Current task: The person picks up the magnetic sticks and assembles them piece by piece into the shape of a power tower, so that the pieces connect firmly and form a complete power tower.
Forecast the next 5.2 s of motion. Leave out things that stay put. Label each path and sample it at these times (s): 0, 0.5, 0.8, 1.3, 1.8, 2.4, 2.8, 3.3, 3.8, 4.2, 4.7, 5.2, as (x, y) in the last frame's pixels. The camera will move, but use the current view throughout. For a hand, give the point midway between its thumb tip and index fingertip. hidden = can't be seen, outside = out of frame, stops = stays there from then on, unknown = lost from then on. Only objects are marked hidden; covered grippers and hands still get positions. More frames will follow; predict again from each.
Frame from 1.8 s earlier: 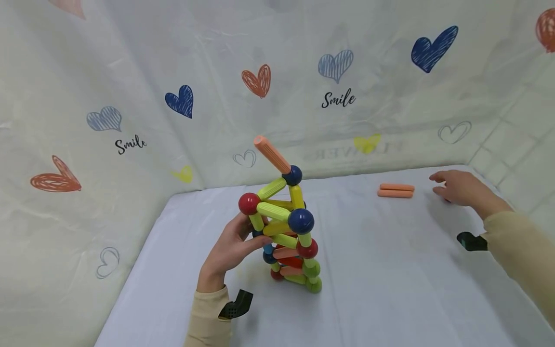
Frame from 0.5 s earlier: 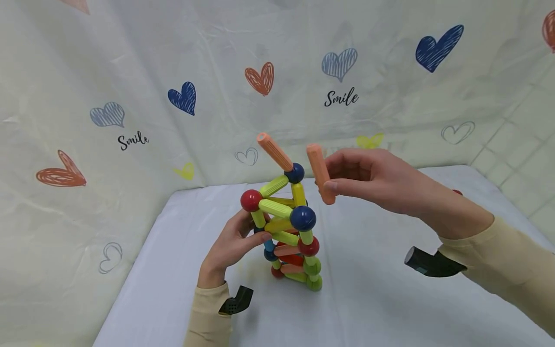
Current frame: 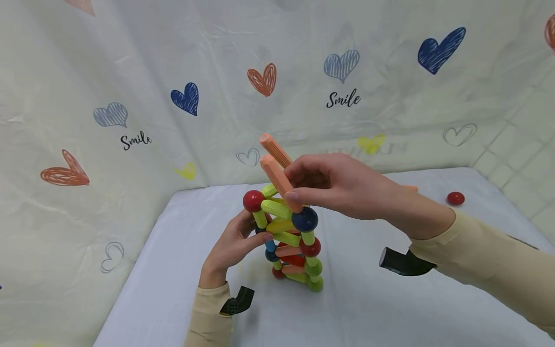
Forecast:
multicolored magnetic stick tower: (287, 234) (287, 234) (287, 234) (287, 234) (287, 234) (288, 234) (295, 229) (303, 223) stops
orange magnetic stick: (282, 184) (282, 182) (282, 182) (282, 182) (282, 182) (282, 182) (293, 173) (312, 153) (311, 153) hidden hidden hidden
orange magnetic stick: (409, 188) (409, 188) (409, 188) (398, 188) (386, 212) (338, 313) (345, 297) (351, 254) (341, 216) (310, 173) (304, 170) (299, 168)
left hand: (279, 223) (279, 224) (279, 226) (279, 225) (279, 225) (280, 225) (287, 229) (293, 230) (281, 205) stops
right hand: (293, 195) (304, 188) (353, 158) (399, 186) (389, 216) (330, 313) (336, 298) (348, 254) (344, 213) (315, 170) (308, 168) (305, 168)

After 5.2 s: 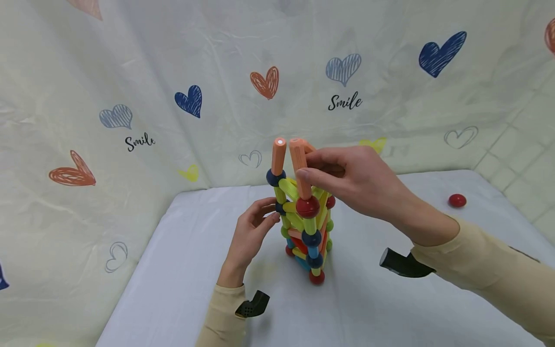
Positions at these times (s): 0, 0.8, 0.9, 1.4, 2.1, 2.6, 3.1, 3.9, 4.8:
red magnetic ball: (457, 200) (457, 200) (457, 200) (457, 200) (398, 171) (313, 121) (291, 126) stops
left hand: (285, 206) (285, 207) (285, 207) (285, 207) (285, 205) (285, 205) (285, 205) (284, 205) (269, 190)
right hand: (306, 170) (323, 173) (356, 165) (456, 181) (403, 168) (325, 117) (302, 121) (296, 123) (319, 144)

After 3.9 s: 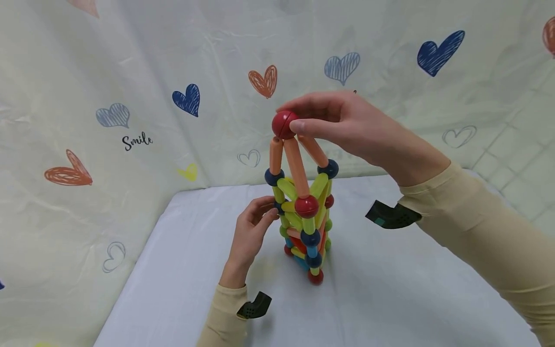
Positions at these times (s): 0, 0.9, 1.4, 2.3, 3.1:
left hand: (283, 204) (267, 189) (282, 157) (289, 152) (290, 129)
right hand: (294, 122) (318, 143) stops

